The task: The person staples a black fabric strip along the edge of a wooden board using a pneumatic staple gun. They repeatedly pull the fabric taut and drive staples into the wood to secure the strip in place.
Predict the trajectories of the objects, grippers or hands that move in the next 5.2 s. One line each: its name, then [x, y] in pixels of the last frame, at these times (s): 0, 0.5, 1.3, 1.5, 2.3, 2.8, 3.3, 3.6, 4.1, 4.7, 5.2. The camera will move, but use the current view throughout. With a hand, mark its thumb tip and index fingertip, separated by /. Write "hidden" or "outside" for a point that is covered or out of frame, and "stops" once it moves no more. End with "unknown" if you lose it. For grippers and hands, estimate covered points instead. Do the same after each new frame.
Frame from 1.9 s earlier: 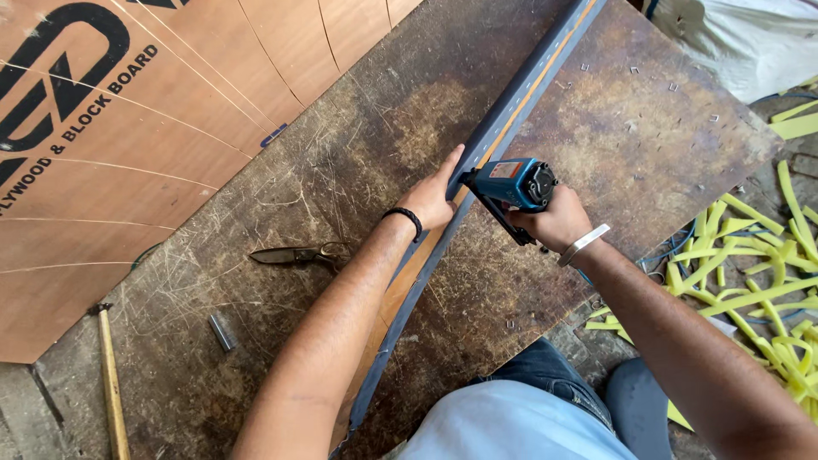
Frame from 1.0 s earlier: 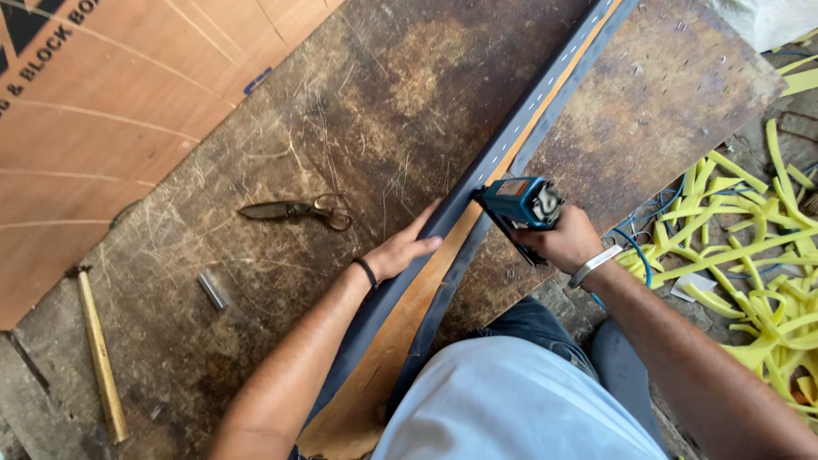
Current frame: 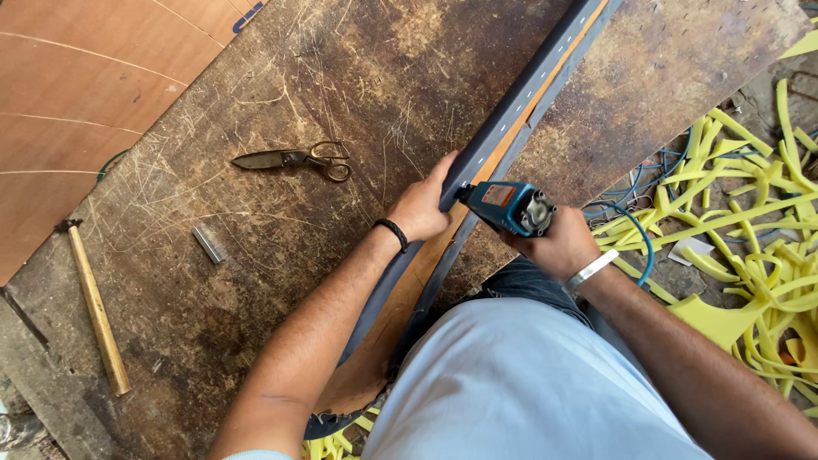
blue pneumatic staple gun: [511, 215] [588, 124] [558, 148] [558, 148] [558, 148] [551, 121] [507, 91] [514, 115] [548, 116] [553, 134] [546, 134]
tapered wooden board covered in black fabric: [476, 179] [455, 132] [465, 125] [468, 108] [443, 93] [448, 127] [446, 133] [446, 140] [429, 132] stops
left hand: [443, 221]/[452, 151] [476, 81]/[461, 10] [443, 145]/[442, 110] [469, 129]/[449, 83] [438, 120]/[424, 45] [428, 137]/[415, 73] [434, 150]/[417, 73] [432, 156]/[416, 77] [403, 154]/[388, 93] stops
right hand: [509, 240]/[523, 226] [530, 143]/[540, 109] [504, 93]/[479, 104] [506, 102]/[482, 111] [466, 99]/[469, 115] [545, 151]/[559, 123] [505, 123]/[519, 114] [504, 142]/[513, 135] [540, 144]/[552, 97] [542, 164]/[548, 115] [540, 165]/[546, 116]

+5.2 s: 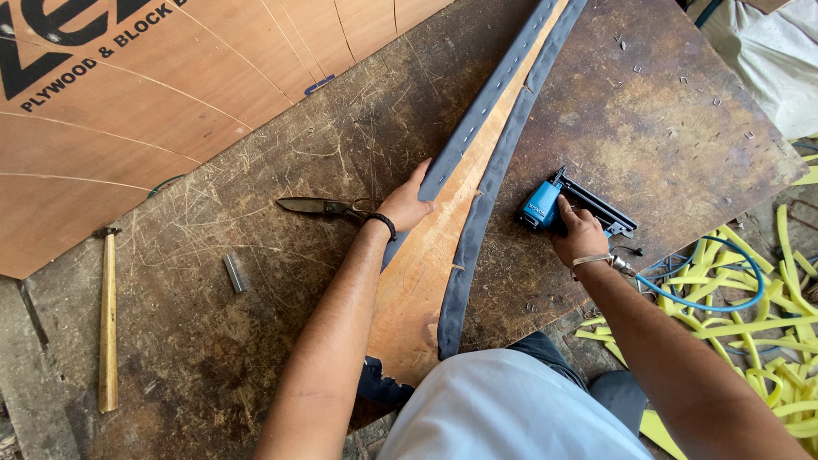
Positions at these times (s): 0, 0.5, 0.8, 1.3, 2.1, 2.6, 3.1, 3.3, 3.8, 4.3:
blue pneumatic staple gun: [562, 210] [563, 210] [562, 211] [563, 209] [559, 204] [508, 156] [546, 180] [538, 189] [524, 199] [499, 208]
tapered wooden board covered in black fabric: [458, 190] [457, 192] [457, 191] [457, 192] [460, 188] [456, 190] [454, 188] [445, 178] stops
left hand: [432, 207]/[429, 157] [431, 208]/[428, 158] [433, 207]/[429, 154] [433, 207]/[428, 154] [435, 205]/[429, 153] [437, 206]/[431, 152] [421, 209]/[408, 174] [456, 215]/[442, 188] [497, 248]/[476, 218] [457, 237]/[474, 223]
right hand: [550, 237]/[560, 196] [551, 237]/[560, 196] [552, 237]/[562, 196] [551, 236]/[562, 194] [552, 230]/[557, 192] [499, 185]/[503, 177] [550, 187]/[527, 184] [542, 198]/[522, 192] [530, 209]/[509, 200] [517, 218]/[494, 212]

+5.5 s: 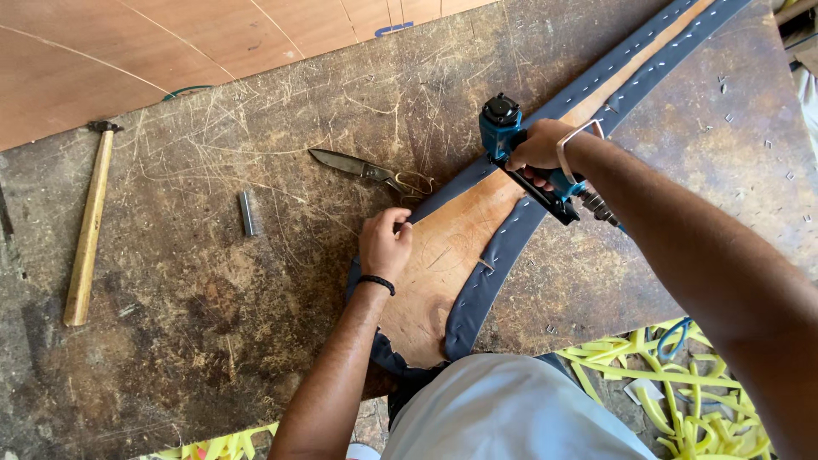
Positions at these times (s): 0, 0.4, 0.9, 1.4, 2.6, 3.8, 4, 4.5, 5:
blue pneumatic staple gun: [516, 144] [642, 158] [705, 246] [705, 246] [705, 246] [670, 250] [694, 253] [715, 214] [691, 232]
tapered wooden board covered in black fabric: [498, 198] [511, 199] [596, 220] [635, 252] [608, 221] [600, 214] [601, 217] [599, 221] [586, 225]
left hand: [407, 224]/[405, 214] [398, 254]/[390, 244] [545, 313]/[536, 243] [596, 291]/[581, 249] [587, 222]/[597, 175] [576, 224]/[590, 168] [573, 225]/[589, 168] [571, 227]/[586, 167] [561, 236]/[580, 166]
right hand: [510, 165]/[524, 173] [628, 196]/[653, 163] [610, 223]/[588, 246] [671, 247]/[642, 245] [591, 226]/[566, 222] [640, 275]/[650, 254] [653, 277]/[662, 275] [664, 244]/[662, 239] [635, 260]/[641, 264]

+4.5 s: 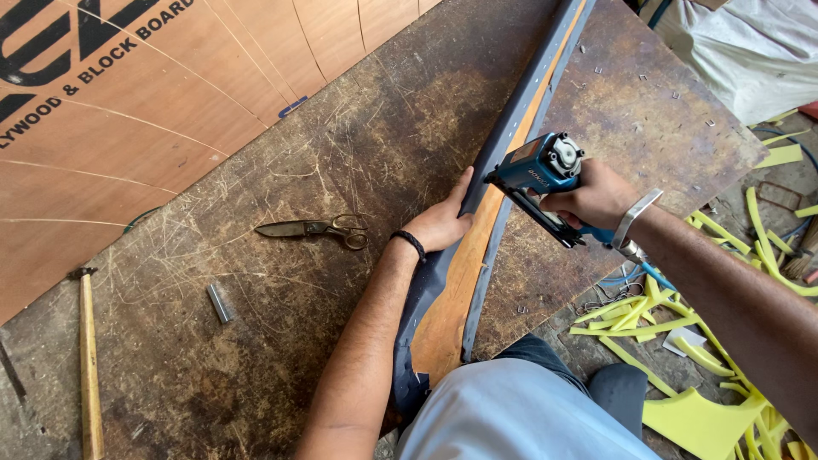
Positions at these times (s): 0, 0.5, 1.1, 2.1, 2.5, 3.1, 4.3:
blue pneumatic staple gun: [542, 175] [525, 197] [485, 254] [475, 255] [459, 285] [479, 282] [586, 223]
tapered wooden board covered in black fabric: [487, 208] [482, 216] [470, 216] [474, 211] [463, 233] [459, 233] [454, 167]
left hand: [470, 221]/[464, 168] [469, 231]/[462, 167] [443, 260]/[437, 217] [447, 270]/[439, 215] [427, 333]/[411, 257] [424, 316]/[403, 261] [285, 363]/[269, 328]
right hand: [546, 208]/[545, 204] [526, 230]/[535, 231] [501, 283]/[504, 269] [490, 281]/[501, 279] [482, 308]/[495, 296] [502, 307]/[524, 305] [581, 252]/[575, 213]

